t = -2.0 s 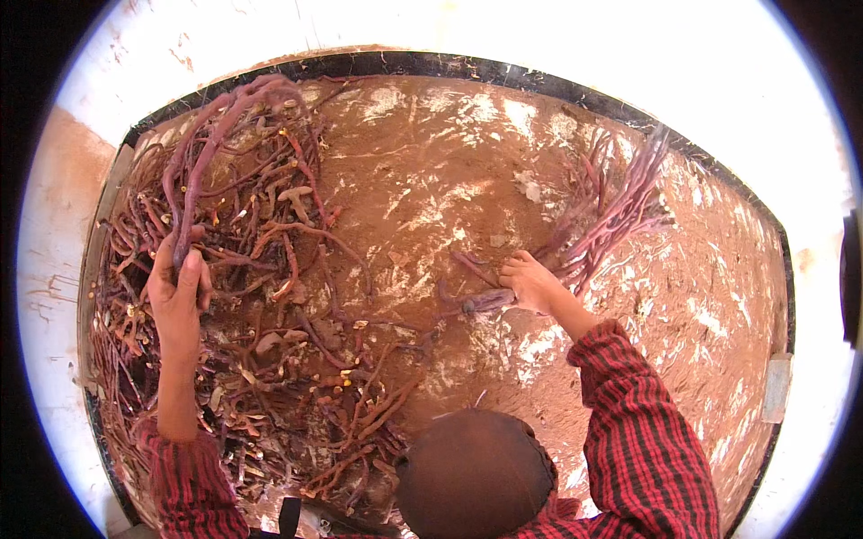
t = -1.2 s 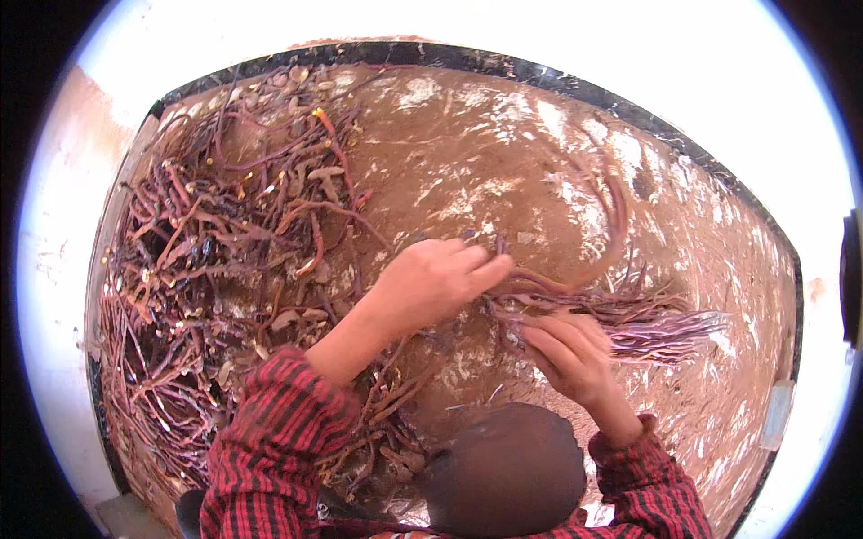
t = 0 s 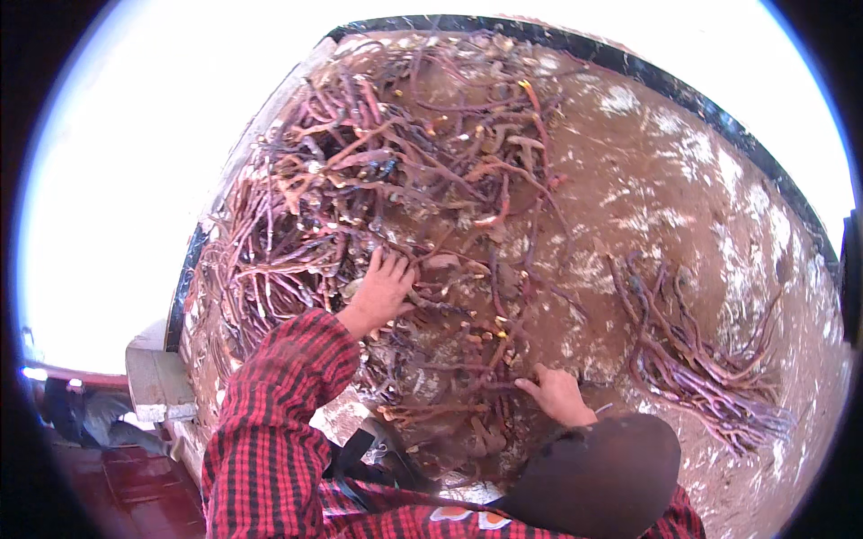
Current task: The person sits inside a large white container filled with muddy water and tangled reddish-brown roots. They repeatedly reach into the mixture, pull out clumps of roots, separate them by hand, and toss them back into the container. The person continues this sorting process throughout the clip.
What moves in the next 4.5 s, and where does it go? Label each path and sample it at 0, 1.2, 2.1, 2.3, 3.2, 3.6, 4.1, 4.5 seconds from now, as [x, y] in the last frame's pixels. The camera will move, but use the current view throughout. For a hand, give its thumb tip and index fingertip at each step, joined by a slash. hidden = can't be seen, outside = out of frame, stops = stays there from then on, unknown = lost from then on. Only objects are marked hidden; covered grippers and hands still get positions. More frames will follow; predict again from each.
bunch of thick brown roots: hidden [186, 140] [513, 224] [500, 251] [523, 302] [552, 255] [574, 233] hidden
left hand: [412, 305]/[413, 267] [156, 104]/[153, 108] [536, 187]/[539, 183] [520, 226]/[522, 226] [383, 246]/[388, 234] [562, 173]/[544, 152] [587, 181]/[596, 174] [516, 61]/[527, 47]
right hand: [521, 384]/[538, 378] [509, 364]/[512, 342] [501, 273]/[493, 259] [503, 275]/[490, 275] [515, 299]/[518, 285] [527, 260]/[533, 228] [510, 271]/[521, 243] unknown

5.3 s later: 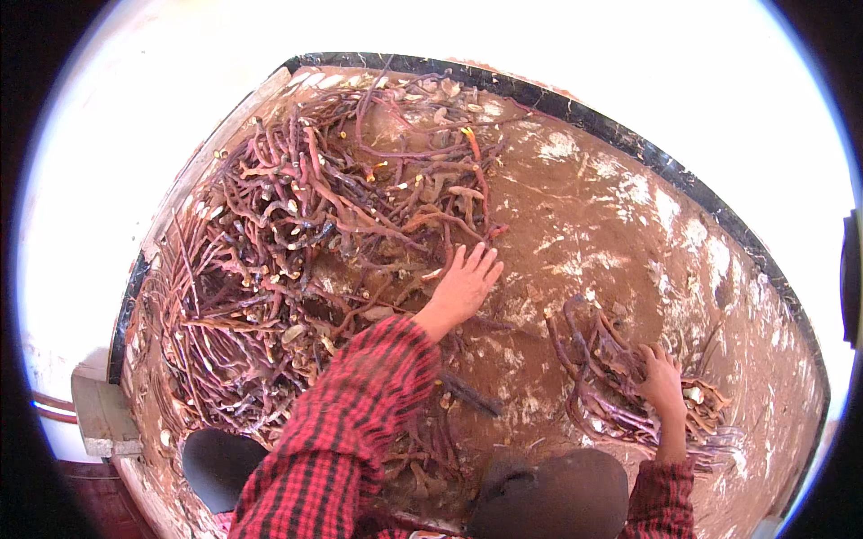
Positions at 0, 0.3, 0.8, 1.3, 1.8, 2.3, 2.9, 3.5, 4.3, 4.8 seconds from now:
bunch of branching orange and purple roots: hidden hidden hidden [274, 171] [229, 199] [197, 194] [313, 199] [387, 280] [348, 248] [388, 254]
left hand: [479, 285]/[498, 262] [440, 270]/[452, 250] [354, 221]/[370, 196] [305, 221]/[304, 217] [235, 265]/[231, 262] [190, 243]/[190, 239] [337, 229]/[322, 183] [412, 284]/[389, 244] [375, 232]/[377, 202] [391, 232]/[401, 225]
right hand: [639, 381]/[644, 348] [613, 358]/[616, 334] [565, 352]/[564, 337] [546, 394]/[542, 380] [538, 409]/[532, 397] [539, 408]/[533, 398] [466, 337]/[486, 278] [439, 256]/[471, 199] [416, 298]/[400, 255] [392, 294]/[398, 261]

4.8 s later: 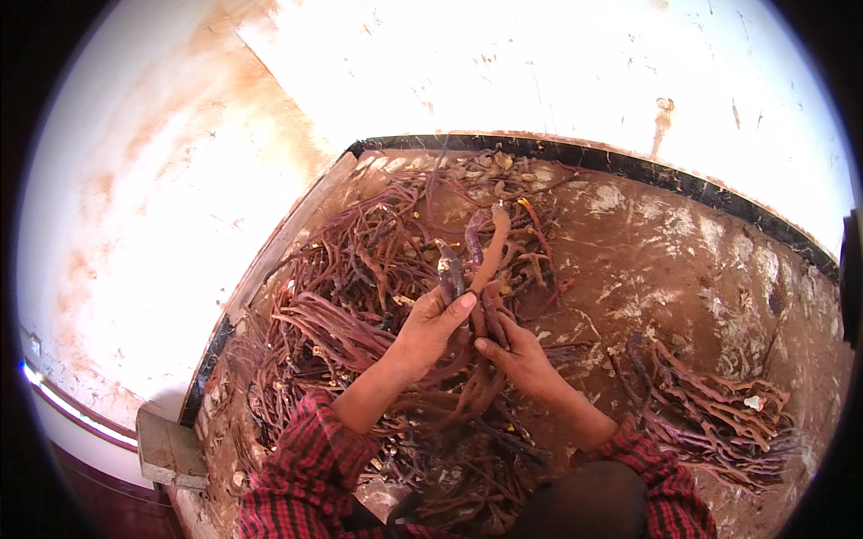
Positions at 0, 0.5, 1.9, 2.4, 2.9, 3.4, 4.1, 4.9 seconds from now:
bunch of branching orange and purple roots: [472, 310] [498, 331] [694, 405] [668, 393] stops
forked root with pale cut patch: hidden hidden hidden hidden hidden [380, 278] [491, 353] [609, 312]
left hand: [473, 292]/[481, 287] [519, 317]/[502, 255] [412, 317]/[410, 287] [395, 330]/[383, 307] [357, 324]/[366, 304] [385, 294]/[387, 285] [458, 375]/[443, 364] [421, 314]/[438, 324]
right hand: [476, 342]/[479, 318] [481, 351]/[480, 333] [661, 403]/[679, 381] [703, 370]/[722, 340] [588, 424]/[586, 402] [566, 445]/[561, 428] [527, 378]/[533, 353] [640, 386]/[650, 377]

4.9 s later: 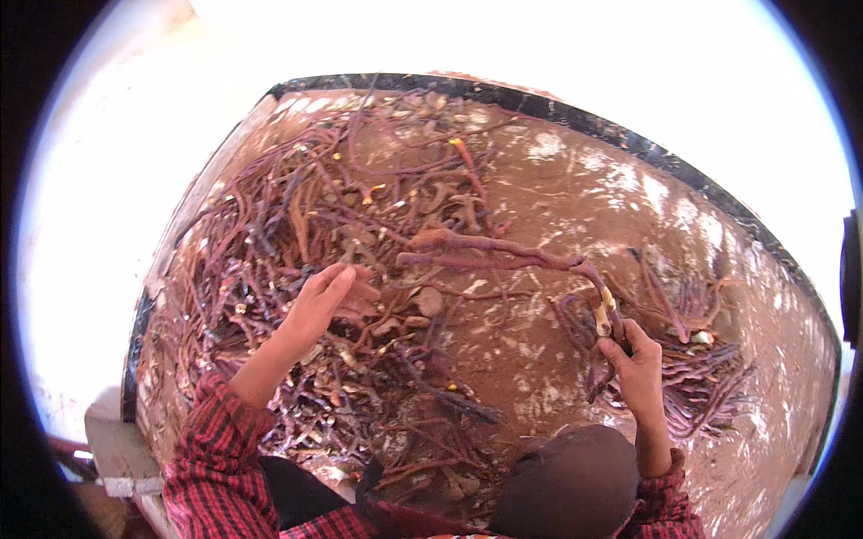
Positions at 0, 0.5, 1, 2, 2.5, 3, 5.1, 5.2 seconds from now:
forked root with pale cut patch: [560, 263] [666, 309] [650, 367] [655, 367] [655, 367] hidden hidden hidden
long branching root with dark hooked tip: hidden hidden hidden [436, 261] [506, 343] [538, 315] [608, 300] [608, 302]
left hand: [349, 267]/[367, 277] [378, 336]/[380, 323] [348, 300]/[353, 285] [387, 279]/[398, 259] [469, 350]/[467, 326] [391, 222]/[398, 201] unknown
right hand: [600, 343]/[609, 334] [685, 375]/[689, 364] [665, 410]/[673, 399] [555, 381]/[562, 347] [564, 321]/[561, 300] [665, 277]/[648, 282] [742, 303]/[723, 308] [720, 271]/[703, 270]

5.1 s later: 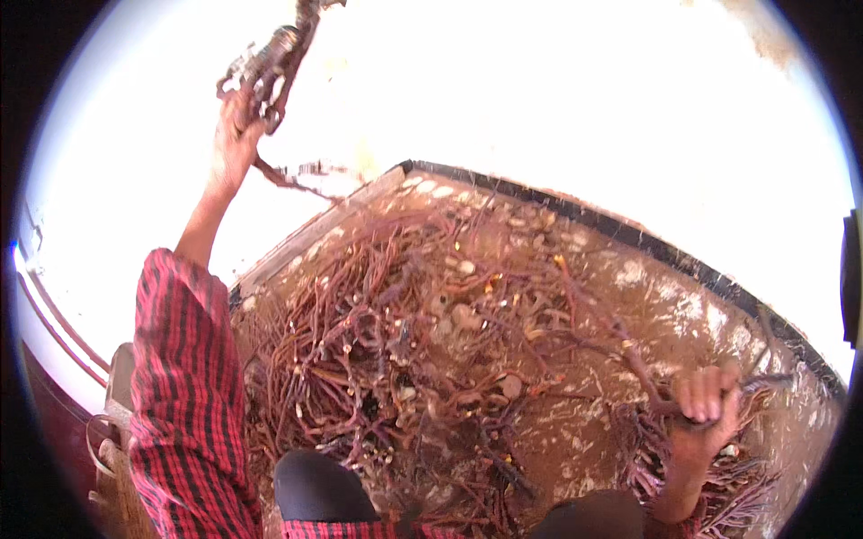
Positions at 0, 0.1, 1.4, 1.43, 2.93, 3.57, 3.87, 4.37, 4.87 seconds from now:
long branching root with dark hooked tip: [647, 384] [647, 384] [617, 288] [603, 287] [510, 262] [555, 254] [585, 248] [796, 381] [694, 469]
large knobby root with long strands: [267, 94] [278, 95] [530, 252] [528, 251] [455, 204] [483, 213] [437, 164] [520, 225] [568, 266]
left hand: [257, 120]/[255, 93] [268, 129]/[264, 98] [535, 276]/[533, 259] [541, 279]/[535, 258] [494, 209]/[495, 201] [495, 216]/[491, 180] [437, 179]/[432, 156] unknown
right hand: [739, 388]/[726, 393] [724, 366]/[713, 366] [630, 250]/[611, 239] [619, 251]/[600, 238] [490, 291]/[524, 213] [513, 285]/[542, 240] [549, 265]/[585, 222] [762, 381]/[777, 356] [661, 478]/[686, 449]

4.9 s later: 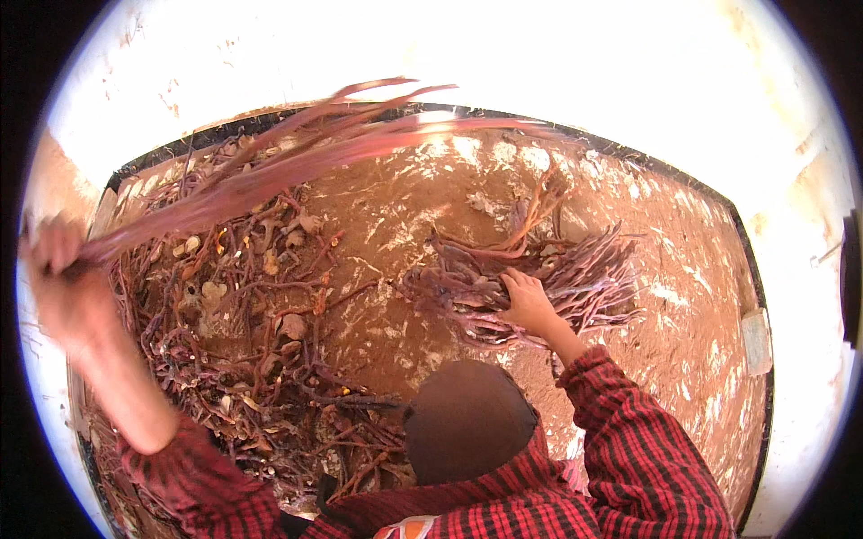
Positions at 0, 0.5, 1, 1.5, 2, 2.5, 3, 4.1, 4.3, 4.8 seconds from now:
long branching root with dark hooked tip: [539, 286] [520, 290] [520, 290] [520, 290] [520, 290] [520, 290] [520, 290] hidden hidden hidden
large knobby root with long strands: [256, 182] [538, 244] [507, 258] [507, 258] [507, 258] [507, 258] [507, 258] hidden hidden hidden
dark forked root: [361, 402] [361, 402] [361, 402] [361, 402] [339, 322] [355, 409] [347, 379] hidden hidden hidden
tangled root cluster with cut ends: hidden hidden hidden [257, 363] [207, 360] [191, 348] [152, 343] [162, 405] [159, 410] [177, 419]
long orange-brown forked root: hidden hidden hidden hidden hidden hidden hidden [196, 357] [183, 333] [177, 338]
left hand: [83, 201]/[88, 204] [489, 191]/[499, 194] [321, 347]/[299, 317] [284, 359]/[271, 341] [196, 339]/[192, 338] [141, 286]/[136, 267] [42, 290]/[44, 273] [210, 416]/[208, 406] [201, 422]/[196, 413] [226, 425]/[215, 411]
right hand: [511, 312]/[516, 274] [575, 268]/[577, 236] [564, 274]/[567, 253] [395, 405]/[376, 369] [380, 362]/[374, 340] [395, 426]/[379, 398] [380, 408]/[367, 380] [215, 361]/[209, 345] [219, 361]/[225, 348] [242, 391]/[242, 383]

